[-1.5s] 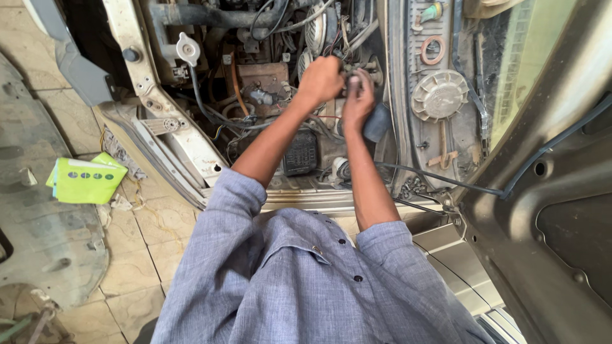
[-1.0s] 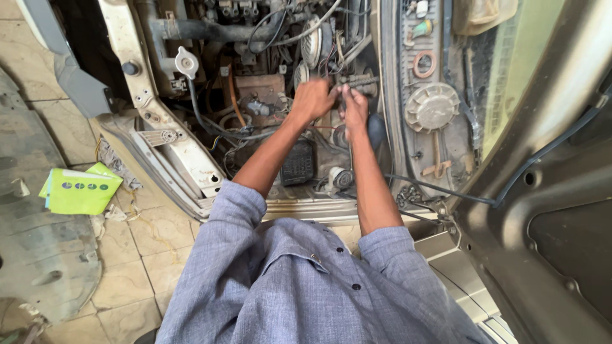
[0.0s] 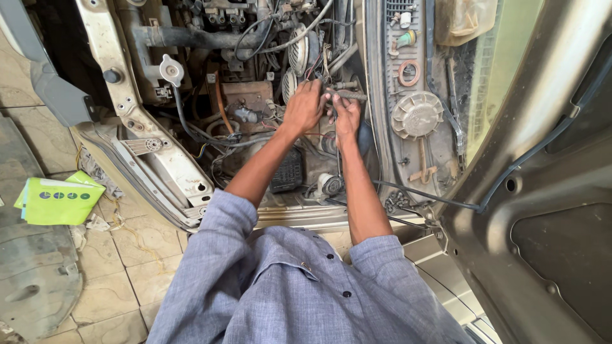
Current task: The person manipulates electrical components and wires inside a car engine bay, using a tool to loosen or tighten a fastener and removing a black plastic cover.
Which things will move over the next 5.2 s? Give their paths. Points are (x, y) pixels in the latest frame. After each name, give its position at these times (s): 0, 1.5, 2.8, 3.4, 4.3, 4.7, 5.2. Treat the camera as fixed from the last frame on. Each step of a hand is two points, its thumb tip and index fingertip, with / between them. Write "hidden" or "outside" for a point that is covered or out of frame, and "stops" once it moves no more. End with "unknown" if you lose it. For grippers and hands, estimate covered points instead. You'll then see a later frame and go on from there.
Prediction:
T-handle socket wrench: (331, 97) (327, 95) (324, 99) (333, 92) (301, 108) (331, 216) (362, 262)
left hand: (326, 94)/(320, 83) (330, 104)/(322, 96) (314, 101)/(306, 90) (332, 93)/(322, 92) (281, 79)/(290, 79) (304, 121)/(306, 119) (350, 168)/(350, 164)
right hand: (335, 96)/(333, 91) (325, 98)/(331, 84) (330, 91)/(325, 92) (324, 100)/(333, 89) (294, 104)/(291, 96) (294, 204)/(287, 181) (350, 256)/(350, 244)

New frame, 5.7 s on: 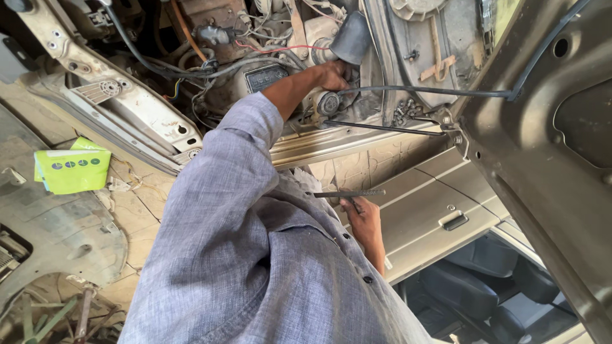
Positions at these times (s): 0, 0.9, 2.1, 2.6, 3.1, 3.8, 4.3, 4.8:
T-handle socket wrench: (356, 205) (356, 199) (355, 185) (355, 187) (355, 183) (352, 181) (354, 180) (364, 165)
left hand: (351, 95)/(345, 80) (351, 96)/(355, 99) (350, 105)/(353, 104) (346, 106)/(350, 103) (347, 107)/(352, 101) (345, 104)/(350, 104) (354, 102)/(355, 102) (352, 105)/(353, 102)
right hand: (343, 202)/(344, 194) (344, 194)/(343, 188) (345, 183)/(343, 173) (344, 182)/(343, 182) (343, 180)/(342, 171) (340, 177)/(338, 169) (341, 176)/(340, 168) (356, 164)/(357, 163)

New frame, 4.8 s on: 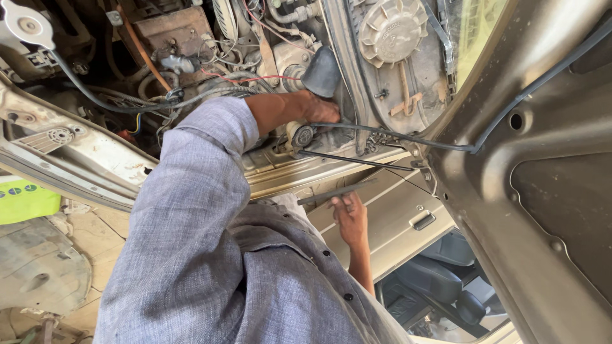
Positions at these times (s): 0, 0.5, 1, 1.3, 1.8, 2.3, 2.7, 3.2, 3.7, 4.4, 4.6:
T-handle socket wrench: (341, 199) (341, 201) (341, 199) (343, 197) (342, 194) (292, 182) (276, 219) (221, 219) (89, 235) (73, 207) (63, 206)
left hand: (327, 130)/(328, 126) (323, 131)/(327, 126) (326, 128)/(330, 126) (323, 125)/(322, 117) (326, 124)/(342, 113) (281, 163)/(278, 162) (251, 176)/(246, 182) (175, 168)/(185, 185) (25, 184)/(12, 175) (31, 145)/outside (53, 145)/outside
right hand: (333, 198)/(334, 196) (331, 198)/(330, 199) (332, 197)/(330, 200) (334, 197)/(332, 199) (334, 192)/(335, 196) (285, 169)/(290, 168) (320, 147)/(321, 145) (268, 204)/(267, 195) (171, 208)/(164, 195) (151, 206)/(144, 191) (181, 172)/(181, 169)

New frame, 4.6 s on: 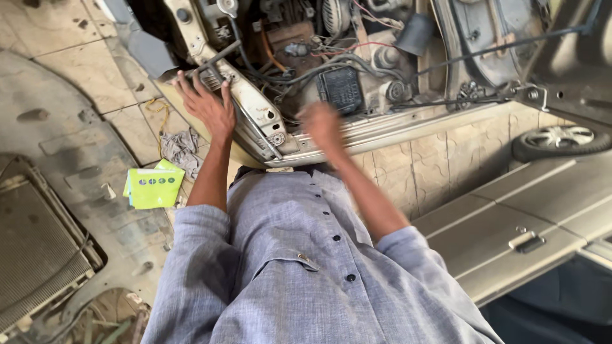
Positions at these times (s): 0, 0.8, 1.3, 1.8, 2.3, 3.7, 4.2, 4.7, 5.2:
left hand: (224, 82)/(193, 71) (223, 89)/(200, 78) (221, 90)/(199, 78) (221, 90)/(200, 78) (219, 91)/(199, 78) (269, 103)/(268, 89) (307, 137)/(309, 131) (291, 138)/(292, 132) (222, 84)/(199, 57)
right hand: (305, 119)/(304, 118) (413, 106)/(411, 100) (411, 101)/(413, 95) (413, 100)/(414, 94) (410, 102)/(412, 95) (353, 141)/(351, 134) (453, 42)/(457, 31) (463, 41)/(471, 24) (329, 163)/(329, 158)

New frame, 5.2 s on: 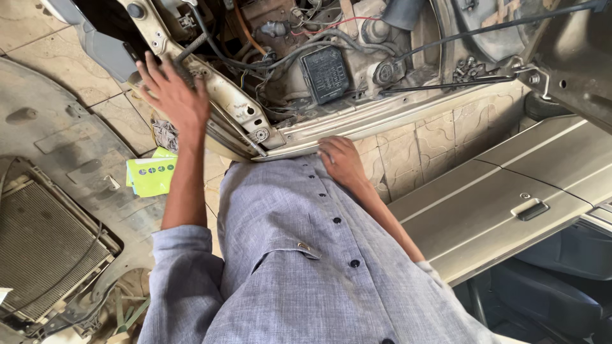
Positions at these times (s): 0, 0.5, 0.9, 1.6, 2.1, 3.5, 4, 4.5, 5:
grey relay box with wired connector: hidden hidden hidden hidden hidden (308, 98) (344, 124) (370, 135) (357, 131)
left hand: (196, 78)/(164, 54) (228, 72)/(217, 54) (381, 60)/(382, 60) (401, 85)/(406, 80) (409, 60)/(407, 65) (293, 85)/(313, 80) (321, 133)/(333, 110) (336, 140)/(350, 92) (337, 137)/(343, 102)
right hand: (321, 153)/(321, 147) (357, 149)/(364, 139) (353, 147)/(395, 140) (348, 153)/(394, 139) (349, 152)/(396, 140) (368, 139)/(401, 126) (322, 136)/(358, 102) (405, 132)/(375, 108) (371, 139)/(375, 110)

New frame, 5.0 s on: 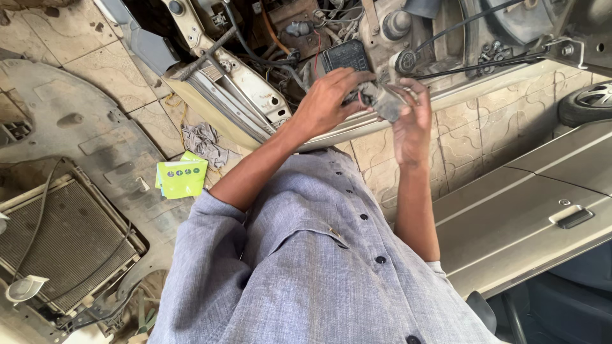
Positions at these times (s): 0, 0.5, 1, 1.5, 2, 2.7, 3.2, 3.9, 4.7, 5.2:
grey relay box with wired connector: (386, 102) (398, 118) (397, 129) (397, 124) (401, 118) (396, 117) (390, 121) (386, 152) (393, 168) (398, 165)
left hand: (367, 111)/(373, 75) (358, 132)/(363, 107) (358, 128)/(359, 126) (362, 123)/(343, 130) (380, 114)/(382, 79) (379, 94)/(364, 102) (376, 103)/(373, 101) (363, 152)/(360, 135) (369, 170)/(357, 153) (371, 172)/(358, 160)
right hand: (401, 105)/(404, 82) (391, 135)/(418, 97) (384, 153)/(426, 106) (381, 135)/(419, 94) (423, 102)/(405, 104) (414, 120)/(403, 107) (403, 131)/(394, 110) (371, 160)/(381, 138) (381, 183)/(383, 152) (388, 185)/(385, 157)

